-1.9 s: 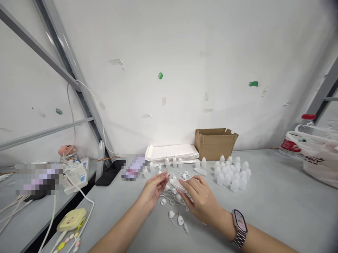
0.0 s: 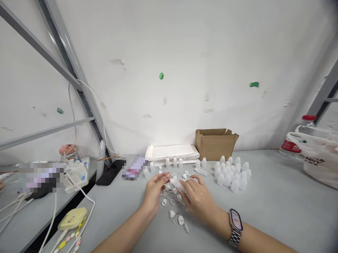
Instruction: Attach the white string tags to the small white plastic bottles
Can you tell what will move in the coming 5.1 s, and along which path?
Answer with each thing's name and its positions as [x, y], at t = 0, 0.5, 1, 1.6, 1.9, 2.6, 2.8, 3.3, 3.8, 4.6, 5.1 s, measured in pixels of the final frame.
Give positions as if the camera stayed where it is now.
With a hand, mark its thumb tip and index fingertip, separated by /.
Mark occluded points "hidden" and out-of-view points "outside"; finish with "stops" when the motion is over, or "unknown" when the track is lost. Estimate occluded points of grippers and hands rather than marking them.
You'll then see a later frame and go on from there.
small white plastic bottle: [178, 184] [180, 180] [188, 161] [186, 163] stops
small white plastic bottle: [198, 164] [198, 164] hidden hidden hidden hidden hidden [196, 165] [186, 176] [181, 182] [183, 181]
white string tag with cap: [172, 179] [174, 174] [188, 156] [185, 160] stops
left hand: [170, 175]/[168, 174] [168, 171]/[171, 174] [166, 173]/[167, 170] [169, 180]/[171, 177] [170, 181]/[171, 177] [169, 181]/[170, 177] [168, 179]/[170, 176] [165, 177]/[168, 172] [168, 178]/[170, 179] [176, 178]/[171, 179] [175, 177]/[175, 174]
right hand: [182, 188]/[178, 184] [185, 184]/[182, 180] [188, 163]/[189, 163] [188, 165]/[188, 164] [190, 166]/[190, 165] [195, 165]/[193, 166] [195, 165]/[194, 165] [197, 167]/[199, 166] [186, 177]/[187, 177] [183, 186]/[181, 183] [184, 184]/[182, 181]

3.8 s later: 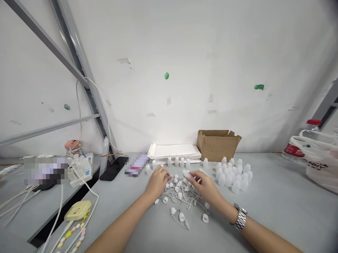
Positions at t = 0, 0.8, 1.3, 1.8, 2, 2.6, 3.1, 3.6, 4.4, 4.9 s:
small white plastic bottle: [187, 175] [182, 180] [184, 179] [185, 179] [184, 180] [182, 183] [183, 180] [183, 182] [183, 187] [182, 183]
white string tag with cap: [171, 178] [176, 176] [177, 175] [178, 174] [178, 176] [177, 178] [177, 177] [175, 177] stops
left hand: [170, 176]/[171, 177] [178, 176]/[173, 177] [177, 175]/[177, 172] [177, 175]/[178, 170] [178, 176]/[179, 173] [176, 174]/[177, 175] [177, 175]/[178, 175] [179, 177]/[180, 174] [180, 178]/[185, 178] [178, 174]/[182, 176]
right hand: [188, 176]/[188, 176] [184, 184]/[182, 181] [186, 182]/[184, 179] [185, 182]/[184, 180] [185, 184]/[184, 181] [183, 187]/[181, 184] [185, 184]/[183, 182] [184, 187]/[184, 185] [182, 191]/[183, 193] [183, 186]/[183, 193]

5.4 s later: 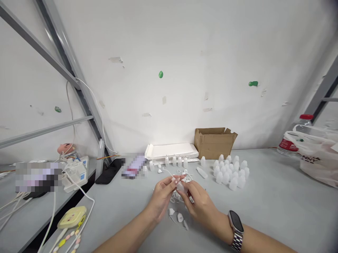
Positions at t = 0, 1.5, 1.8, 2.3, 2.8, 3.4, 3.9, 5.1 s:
small white plastic bottle: [180, 186] [181, 184] [179, 184] [179, 180] [179, 184] [178, 182] [180, 183] [183, 177]
white string tag with cap: [172, 175] [173, 174] [174, 177] [173, 172] [170, 177] [171, 175] [173, 172] [168, 182]
left hand: [178, 179]/[182, 178] [176, 178]/[183, 181] [175, 177]/[184, 186] [172, 171]/[181, 173] [175, 175]/[180, 177] [170, 170]/[180, 172] [170, 169]/[176, 170] [166, 182]/[165, 181]
right hand: [182, 192]/[180, 190] [180, 188]/[182, 191] [180, 185]/[182, 195] [183, 181]/[180, 190] [178, 186]/[180, 194] [179, 184]/[180, 191] [184, 181]/[179, 192] [185, 176]/[182, 185]

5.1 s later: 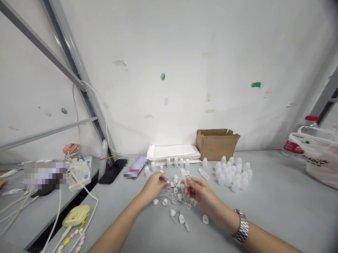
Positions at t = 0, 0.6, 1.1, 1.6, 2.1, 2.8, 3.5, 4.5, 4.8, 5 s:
white string tag with cap: [170, 183] [166, 171] [175, 178] [174, 182] [175, 183] [175, 181] stops
left hand: [168, 183]/[167, 182] [167, 171]/[166, 170] [171, 179]/[175, 174] [174, 183]/[178, 180] [176, 184]/[178, 182] [177, 183]/[179, 182] [171, 182]/[178, 181] [174, 182]/[178, 183] [176, 179]/[176, 187] [179, 180]/[179, 193]
right hand: [187, 177]/[184, 186] [184, 180]/[186, 185] [183, 183]/[184, 185] [184, 182]/[183, 181] [184, 185]/[182, 182] [186, 177]/[183, 177] [185, 179]/[187, 185] [187, 172]/[191, 186] [189, 172]/[191, 187] [187, 175]/[189, 191]

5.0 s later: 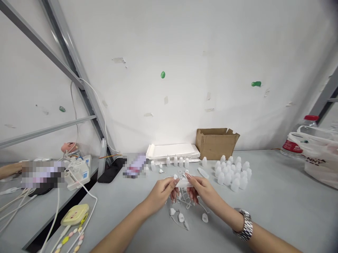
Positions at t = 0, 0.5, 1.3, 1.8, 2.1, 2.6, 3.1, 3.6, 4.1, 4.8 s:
small white plastic bottle: [183, 183] [186, 181] [188, 171] [187, 172] [188, 176] [188, 176] [187, 177] [188, 177] [187, 179] [186, 182]
left hand: [178, 179]/[178, 192] [177, 178]/[175, 190] [183, 186]/[182, 186] [175, 176]/[176, 177] [171, 173]/[172, 174] [174, 175]/[174, 175] [173, 177]/[171, 172] [172, 178]/[170, 173] [171, 178]/[171, 175] [171, 183]/[176, 180]
right hand: [187, 174]/[188, 190] [185, 182]/[184, 183] [194, 169]/[192, 179] [192, 171]/[191, 178] [190, 176]/[189, 176] [191, 177]/[189, 176] [191, 178]/[190, 178] [191, 178]/[190, 178] [190, 179]/[189, 179] [187, 182]/[187, 183]

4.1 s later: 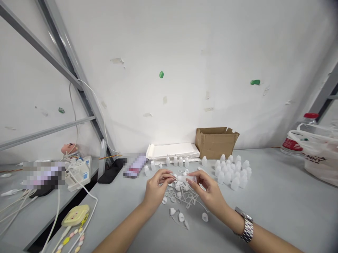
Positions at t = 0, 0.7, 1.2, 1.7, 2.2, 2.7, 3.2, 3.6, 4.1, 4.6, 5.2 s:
small white plastic bottle: [186, 179] [185, 181] [187, 173] [186, 175] [185, 178] [186, 178] [184, 179] [182, 180] [184, 185] [194, 163] [193, 165]
white string tag with cap: [176, 176] [175, 180] [176, 176] [176, 177] [176, 178] [178, 178] [176, 178] [175, 179] [181, 182] [187, 171] [193, 161]
left hand: [171, 178]/[171, 174] [171, 182]/[176, 179] [173, 179]/[175, 174] [171, 179]/[176, 178] [170, 179]/[176, 181] [173, 179]/[176, 178] [171, 176]/[175, 181] [170, 175]/[174, 180] [170, 174]/[172, 176] [165, 173]/[166, 168] [166, 176]/[166, 179]
right hand: [189, 179]/[189, 178] [187, 181]/[187, 182] [192, 171]/[191, 174] [191, 172]/[191, 175] [190, 175]/[190, 178] [191, 174]/[190, 178] [190, 175]/[189, 178] [188, 179]/[189, 182] [184, 185]/[185, 184] [195, 163]/[196, 165] [206, 174]/[205, 177]

